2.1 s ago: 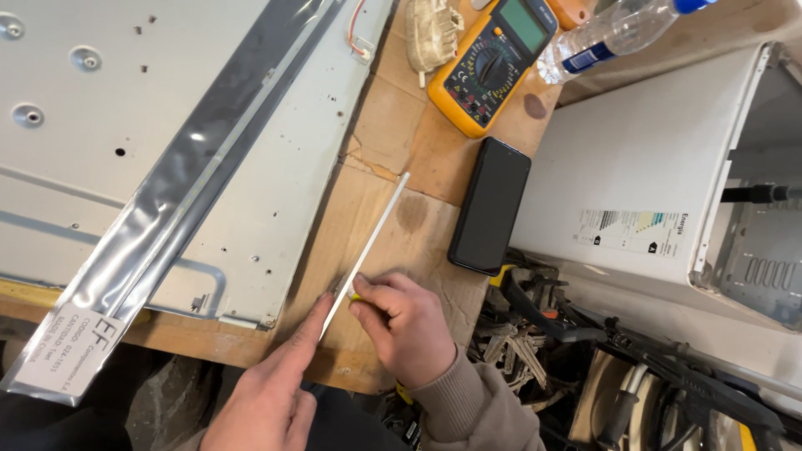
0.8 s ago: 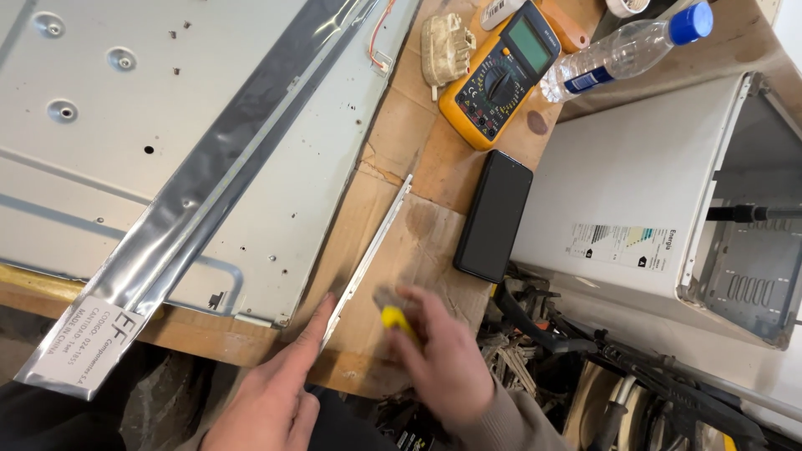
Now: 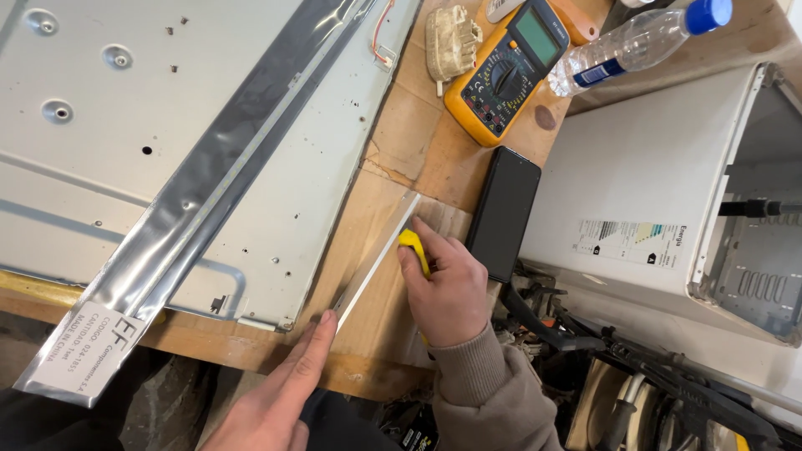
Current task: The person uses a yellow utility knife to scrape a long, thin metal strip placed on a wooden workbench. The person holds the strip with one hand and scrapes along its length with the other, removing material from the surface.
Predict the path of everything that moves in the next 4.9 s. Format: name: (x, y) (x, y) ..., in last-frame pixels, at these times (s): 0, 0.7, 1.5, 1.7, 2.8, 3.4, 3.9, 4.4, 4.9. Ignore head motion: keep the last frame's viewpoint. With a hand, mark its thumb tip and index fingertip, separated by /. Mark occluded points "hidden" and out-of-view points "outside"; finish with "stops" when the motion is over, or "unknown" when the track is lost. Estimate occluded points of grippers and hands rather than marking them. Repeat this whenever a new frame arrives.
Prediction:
yellow utility knife: (419, 266) (421, 292) (421, 291) (415, 278) (414, 266) (408, 303) (406, 284) (403, 291) (391, 312)
right hand: (404, 250)/(417, 218) (405, 250)/(415, 216) (405, 259)/(411, 226) (399, 275)/(395, 244) (400, 261)/(403, 229) (395, 266)/(400, 238) (392, 281)/(394, 251) (388, 288)/(384, 256) (376, 311)/(371, 281)

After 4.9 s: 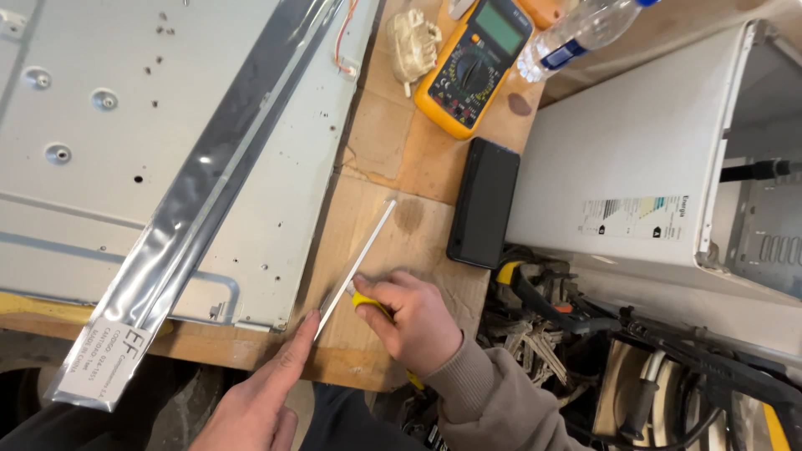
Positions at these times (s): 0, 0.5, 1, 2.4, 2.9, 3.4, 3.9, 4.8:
long thin metal strip: (332, 307) (326, 306) (323, 305) (325, 302) (323, 301) (313, 340) (314, 344) (308, 339)
yellow utility knife: (376, 311) (376, 304) (363, 328) (370, 313) (378, 319) (395, 295) stops
left hand: (277, 405)/(312, 312) (271, 412)/(309, 305) (272, 410)/(308, 303) (276, 408)/(303, 315) (269, 418)/(301, 319) (275, 405)/(297, 339) (285, 403)/(302, 356) (284, 400)/(289, 340)
right hand: (361, 311)/(354, 282) (361, 301)/(358, 268) (350, 330)/(340, 300) (352, 312)/(345, 282) (363, 320)/(350, 292) (389, 246)/(398, 220) (384, 251)/(393, 224) (385, 252)/(396, 225)

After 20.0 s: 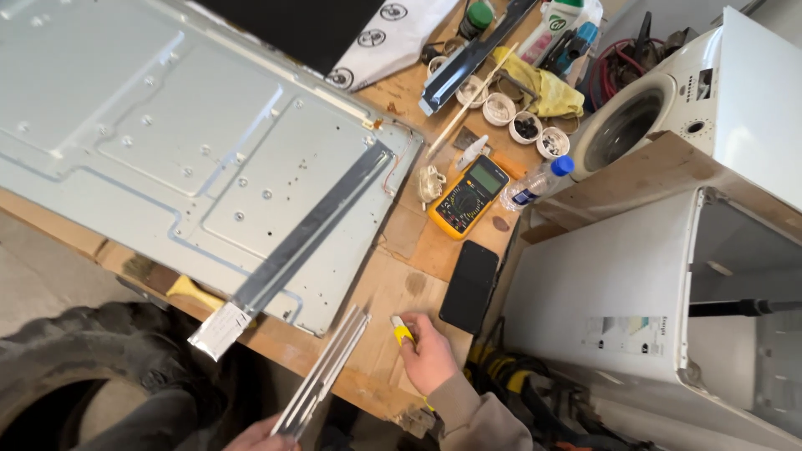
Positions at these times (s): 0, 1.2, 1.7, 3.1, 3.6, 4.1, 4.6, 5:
yellow utility knife: (406, 341) (391, 335) (396, 363) (395, 369) (388, 376) (390, 377) (392, 392) (395, 385)
left hand: (287, 441)/(304, 416) (306, 426)/(321, 388) (306, 422)/(320, 381) (306, 418)/(315, 380) (309, 417)/(320, 378) (308, 422)/(317, 382) (305, 408)/(321, 380) (302, 412)/(318, 379)
right hand: (402, 339)/(402, 320) (388, 335)/(385, 316) (384, 336)/(383, 316) (380, 336)/(383, 319) (376, 333)/(384, 325) (379, 335)/(384, 328) (369, 356)/(370, 345) (371, 349)/(375, 340)

